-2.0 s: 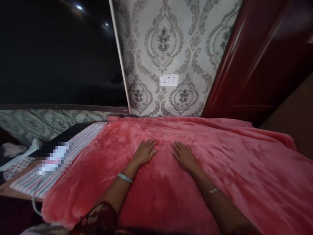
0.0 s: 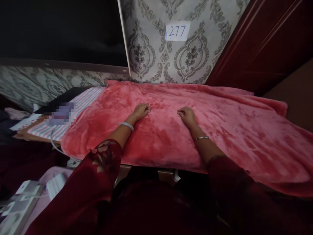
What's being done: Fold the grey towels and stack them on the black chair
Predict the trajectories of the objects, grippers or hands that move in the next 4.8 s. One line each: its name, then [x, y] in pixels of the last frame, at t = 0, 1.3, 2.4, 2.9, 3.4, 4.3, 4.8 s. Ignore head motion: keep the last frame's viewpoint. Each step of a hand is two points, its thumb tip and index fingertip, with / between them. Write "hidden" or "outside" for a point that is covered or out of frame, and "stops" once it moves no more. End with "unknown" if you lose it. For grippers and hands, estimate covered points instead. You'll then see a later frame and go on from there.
pink-red fleece blanket: [181, 127] [181, 127] [177, 129] [176, 129] [175, 130] [171, 132] [170, 133]
left hand: [148, 112]/[148, 112] [146, 103]/[146, 105] [144, 102]/[145, 105] [126, 109]/[129, 106] [123, 101]/[125, 105] [124, 100]/[123, 103] [130, 105]/[125, 109]
right hand: [178, 112]/[177, 112] [174, 110]/[173, 106] [168, 108]/[166, 110] [169, 107]/[167, 110] [169, 107]/[167, 110] [168, 108]/[168, 111] [167, 115]/[171, 116]

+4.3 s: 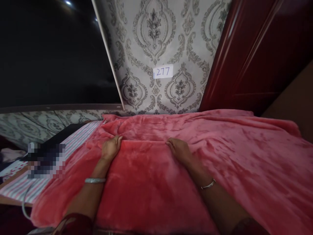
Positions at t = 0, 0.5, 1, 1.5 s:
pink-red fleece blanket: [176, 166] [175, 168] [174, 170] [177, 179]
left hand: [119, 138]/[118, 140] [124, 144]/[119, 149] [106, 149]/[109, 149] [90, 159]/[96, 156]
right hand: [167, 142]/[167, 145] [167, 151]/[171, 151] [167, 145]/[171, 150] [173, 157]/[174, 160]

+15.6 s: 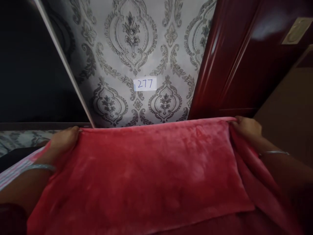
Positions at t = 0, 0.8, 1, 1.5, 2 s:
pink-red fleece blanket: [154, 180] [164, 188] [161, 179] [161, 178] hidden

